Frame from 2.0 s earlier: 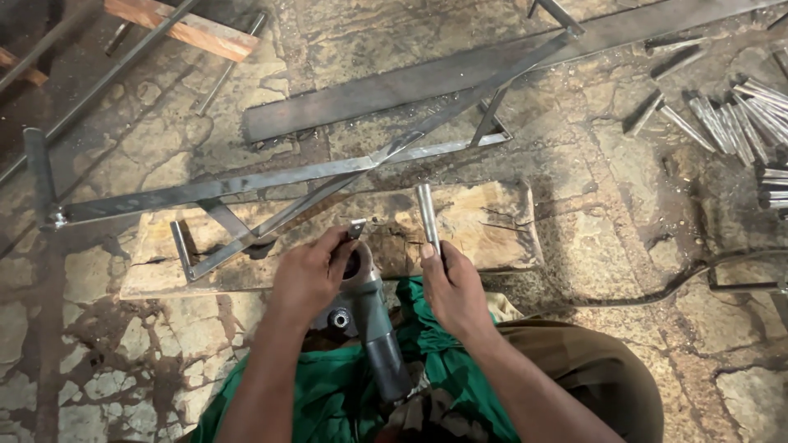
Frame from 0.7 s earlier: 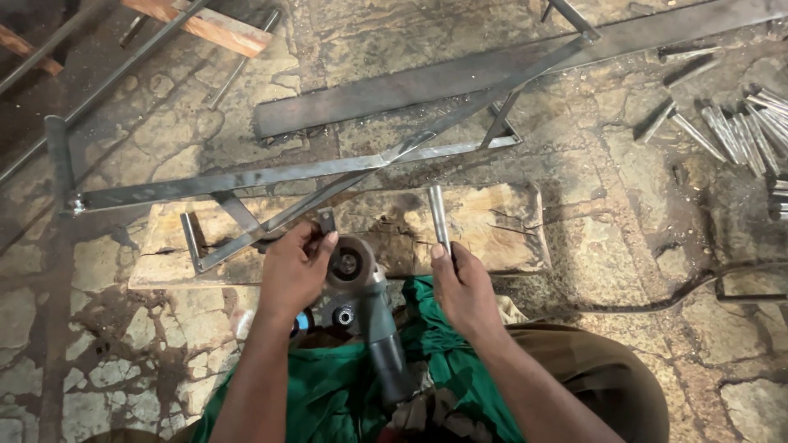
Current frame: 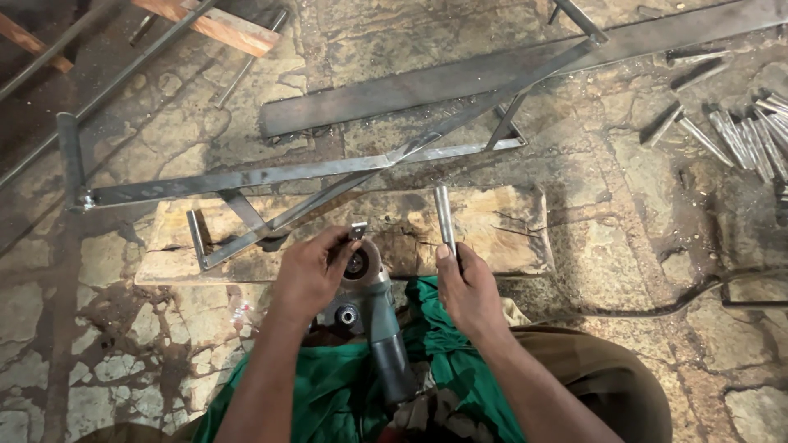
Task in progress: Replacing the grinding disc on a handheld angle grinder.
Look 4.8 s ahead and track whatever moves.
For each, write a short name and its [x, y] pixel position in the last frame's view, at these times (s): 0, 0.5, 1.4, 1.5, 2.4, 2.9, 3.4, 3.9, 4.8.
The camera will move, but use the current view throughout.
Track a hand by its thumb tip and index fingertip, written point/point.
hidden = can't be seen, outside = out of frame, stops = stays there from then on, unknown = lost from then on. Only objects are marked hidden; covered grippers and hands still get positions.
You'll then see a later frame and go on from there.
shiny round metal rod: [447, 228] [447, 225] [444, 228] [445, 228] [446, 227] [447, 225] [531, 215] [509, 220] [445, 233]
short dark flat metal bar: [353, 236] [362, 246] [344, 241] [345, 240] [333, 235] [345, 237] [357, 247] [371, 250] [340, 234]
left hand: [356, 246]/[349, 233] [354, 258]/[357, 239] [351, 250]/[344, 237] [351, 251]/[345, 238] [341, 243]/[339, 233] [350, 252]/[348, 238] [353, 261]/[352, 242] [358, 265]/[357, 245] [345, 246]/[342, 232]
right hand: [440, 247]/[442, 272] [439, 247]/[442, 273] [438, 249]/[440, 274] [438, 249]/[441, 275] [440, 248]/[440, 273] [441, 248]/[441, 271] [496, 247]/[481, 254] [468, 249]/[454, 260] [440, 252]/[439, 276]

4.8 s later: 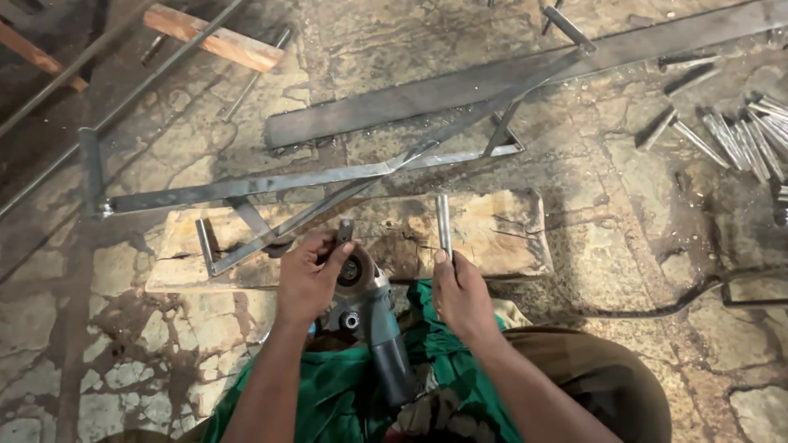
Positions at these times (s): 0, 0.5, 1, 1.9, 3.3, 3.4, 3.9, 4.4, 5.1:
shiny round metal rod: [445, 234] [443, 234] [442, 233] [440, 232] [395, 260] [432, 239] [410, 244] [467, 236] [461, 230]
short dark flat metal bar: [343, 236] [322, 246] [324, 249] [361, 256] [351, 266] [360, 253] [352, 251] [330, 231] [435, 258]
left hand: [348, 247]/[345, 234] [335, 256]/[326, 252] [338, 259]/[331, 248] [355, 267]/[355, 247] [354, 265]/[350, 256] [352, 266]/[350, 250] [347, 267]/[343, 253] [336, 247]/[337, 243] [434, 285]/[437, 265]
right hand: [440, 253]/[440, 276] [436, 253]/[437, 276] [435, 253]/[438, 280] [433, 261]/[437, 283] [394, 288]/[403, 295] [408, 278]/[410, 290] [405, 273]/[411, 284] [464, 251]/[477, 253] [423, 248]/[427, 253]

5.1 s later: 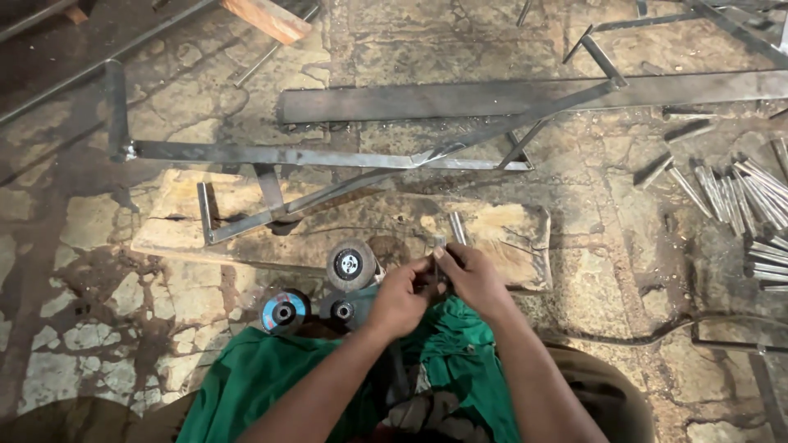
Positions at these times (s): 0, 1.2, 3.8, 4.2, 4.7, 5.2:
teal and black angle grinder: [384, 345] [375, 333] [427, 390] outside outside [420, 414]
grinding disc with blue label and grey back: [350, 265] [352, 263] [402, 281] hidden hidden hidden
silver lock nut: [348, 263] [349, 266] [399, 284] hidden hidden hidden
short dark flat metal bar: [440, 262] [487, 261] stops
red and grey work glove: [421, 418] [421, 418] outside [436, 380] [437, 347] [425, 333]
left hand: [446, 287]/[449, 269] [402, 346]/[384, 324] outside outside/[473, 412] [441, 410]/[475, 352] [413, 416]/[470, 375]
right hand: [439, 250]/[438, 256] [420, 275]/[417, 266] [456, 294]/[424, 284] [441, 347]/[386, 331] [471, 315]/[419, 314] [416, 324]/[397, 308]

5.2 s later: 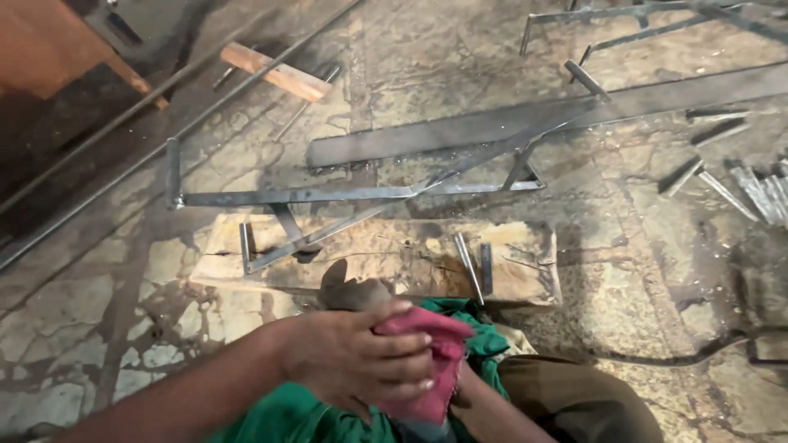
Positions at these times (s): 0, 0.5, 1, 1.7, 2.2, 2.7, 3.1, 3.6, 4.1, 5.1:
teal and black angle grinder: [425, 432] [418, 412] hidden hidden [416, 397] [430, 393] [421, 395] [416, 380] [431, 355] [432, 354]
grinding disc with blue label and grey back: hidden hidden hidden hidden [402, 330] [422, 317] [409, 315] [394, 310] [431, 298] [429, 293]
silver lock nut: hidden hidden hidden hidden [402, 331] [420, 316] [408, 317] [394, 310] [412, 291] [429, 294]
red and grey work glove: [409, 341] [419, 348] [409, 353] [434, 319] hidden hidden hidden hidden hidden hidden
left hand: [382, 414]/[429, 374] [420, 383]/[435, 343] [350, 387]/[412, 377] [438, 310]/[427, 268] unknown
right hand: [426, 342]/[409, 327] [411, 363]/[403, 341] [372, 388]/[373, 360] [437, 358]/[432, 338] [438, 330]/[421, 321] [457, 310]/[423, 317] [452, 310]/[420, 313] [445, 299]/[457, 293] [421, 303]/[420, 282] [424, 298]/[418, 276]

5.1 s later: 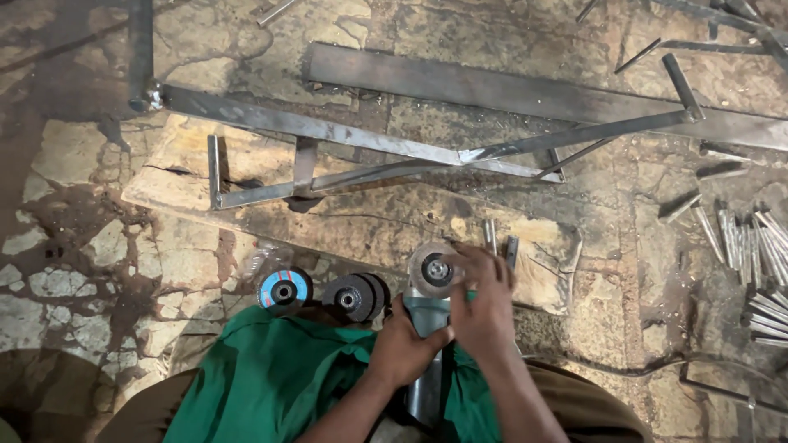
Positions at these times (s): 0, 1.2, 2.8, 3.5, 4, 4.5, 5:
grinding disc with blue label and grey back: [436, 268] [432, 268] [430, 250] [430, 250] [430, 250] [439, 261] [440, 254]
silver lock nut: [437, 269] [452, 266] [526, 254] [523, 252] [525, 260] [529, 268] [529, 268]
left hand: [449, 334]/[402, 297] [451, 342]/[384, 288] [399, 427]/[398, 404] unknown
right hand: [450, 282]/[449, 255] [455, 278]/[468, 253] [533, 256]/[538, 239] [521, 257]/[530, 240] [483, 249]/[482, 248] [455, 271]/[468, 259] [458, 272]/[468, 258]

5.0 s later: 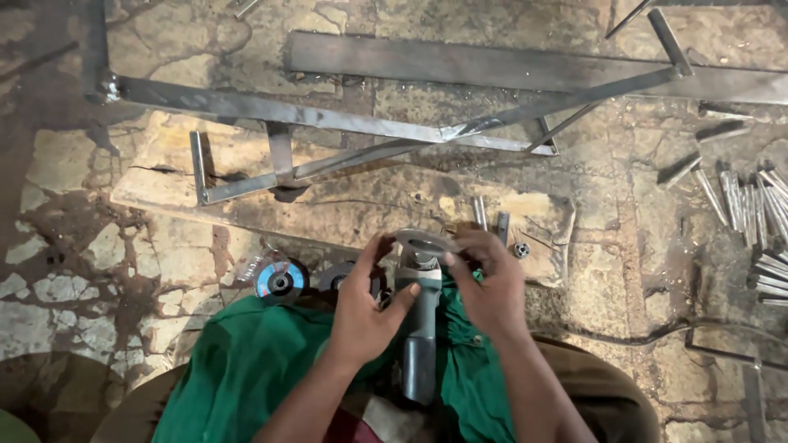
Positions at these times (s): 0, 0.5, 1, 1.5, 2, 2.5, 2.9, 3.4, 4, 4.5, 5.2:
grinding disc with blue label and grey back: [426, 241] [439, 231] [435, 236] [417, 256] [385, 239] [410, 270] [392, 267] [393, 270] [392, 273] [397, 274] [399, 273]
left hand: [414, 284]/[386, 231] [409, 274]/[380, 226] [413, 280]/[378, 228] [421, 291]/[389, 232] [376, 254]/[374, 234] [388, 265]/[394, 260] [365, 256]/[374, 254] [384, 268]/[377, 243] [386, 274]/[376, 245] [392, 274]/[380, 246] [395, 274]/[380, 246]
right hand: [447, 259]/[457, 244] [458, 252]/[470, 240] [453, 262]/[466, 252] [452, 253]/[453, 249] [442, 259]/[446, 252] [431, 263]/[419, 260] [429, 279]/[413, 265] [426, 284]/[416, 268] [429, 287]/[416, 271] stops

